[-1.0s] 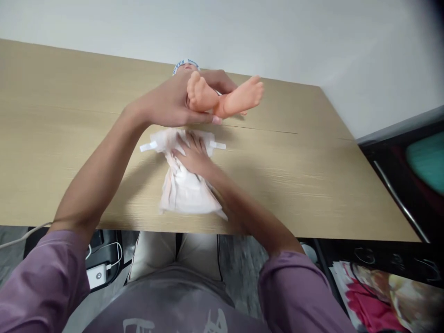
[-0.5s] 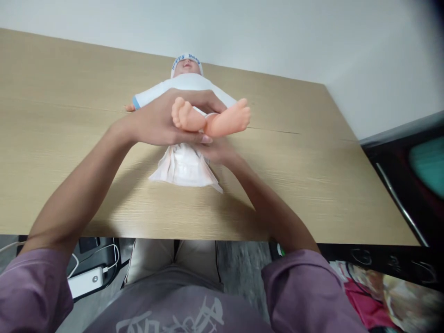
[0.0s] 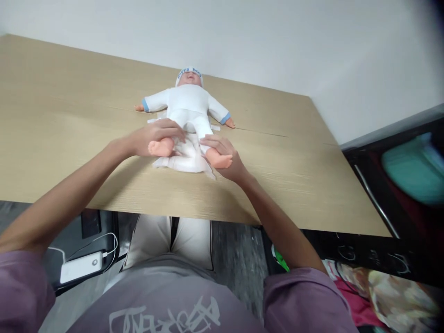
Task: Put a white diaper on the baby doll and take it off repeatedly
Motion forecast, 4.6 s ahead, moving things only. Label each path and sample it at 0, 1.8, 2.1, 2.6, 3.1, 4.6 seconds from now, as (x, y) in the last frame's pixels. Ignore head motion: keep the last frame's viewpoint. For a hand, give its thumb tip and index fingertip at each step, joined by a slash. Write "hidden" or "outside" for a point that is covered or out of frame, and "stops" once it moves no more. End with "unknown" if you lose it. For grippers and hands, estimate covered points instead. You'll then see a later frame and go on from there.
baby doll in white outfit: (188, 113) (185, 128) stops
white diaper: (185, 154) (186, 137) (189, 139) (188, 141) (187, 138) (179, 141)
left hand: (179, 155)/(187, 145) (174, 108)/(164, 122) (195, 115)/(194, 111) (208, 143)/(209, 127) (200, 136)/(203, 110) (175, 114)/(168, 115)

